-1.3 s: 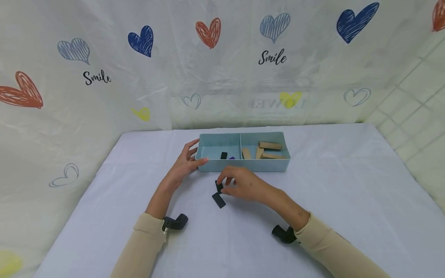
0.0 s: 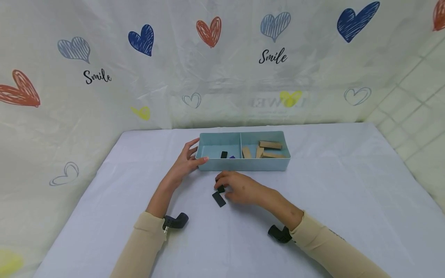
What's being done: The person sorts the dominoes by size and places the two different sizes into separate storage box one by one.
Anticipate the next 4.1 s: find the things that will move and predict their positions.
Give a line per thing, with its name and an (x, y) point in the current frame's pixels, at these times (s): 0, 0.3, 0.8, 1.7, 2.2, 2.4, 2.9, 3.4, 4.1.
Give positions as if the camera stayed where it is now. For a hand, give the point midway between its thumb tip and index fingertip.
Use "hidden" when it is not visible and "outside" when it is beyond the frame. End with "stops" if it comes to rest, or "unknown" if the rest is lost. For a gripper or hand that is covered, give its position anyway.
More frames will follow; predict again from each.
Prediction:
small black domino: (221, 188) (223, 190) (224, 190) (223, 174) (225, 164) (225, 160) (223, 153) (225, 149) (225, 146)
right hand: (227, 194) (228, 196) (228, 197) (225, 176) (228, 166) (229, 160) (228, 155) (229, 149) (232, 142)

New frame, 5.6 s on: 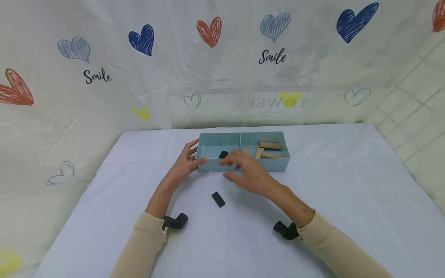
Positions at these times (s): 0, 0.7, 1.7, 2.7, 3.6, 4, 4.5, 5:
small black domino: (218, 199) (218, 199) (218, 199) (220, 192) (223, 174) (223, 163) (225, 157) (224, 152)
right hand: (227, 172) (225, 186) (222, 204) (222, 198) (224, 177) (225, 167) (227, 159) (226, 154)

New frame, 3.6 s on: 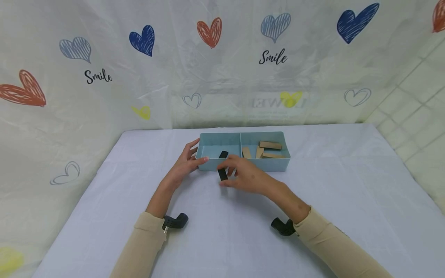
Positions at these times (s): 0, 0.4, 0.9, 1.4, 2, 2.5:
small black domino: (222, 175) (223, 163) (225, 157) (224, 152) (223, 156) (223, 156)
right hand: (224, 178) (225, 167) (226, 160) (226, 154) (227, 147) (234, 148)

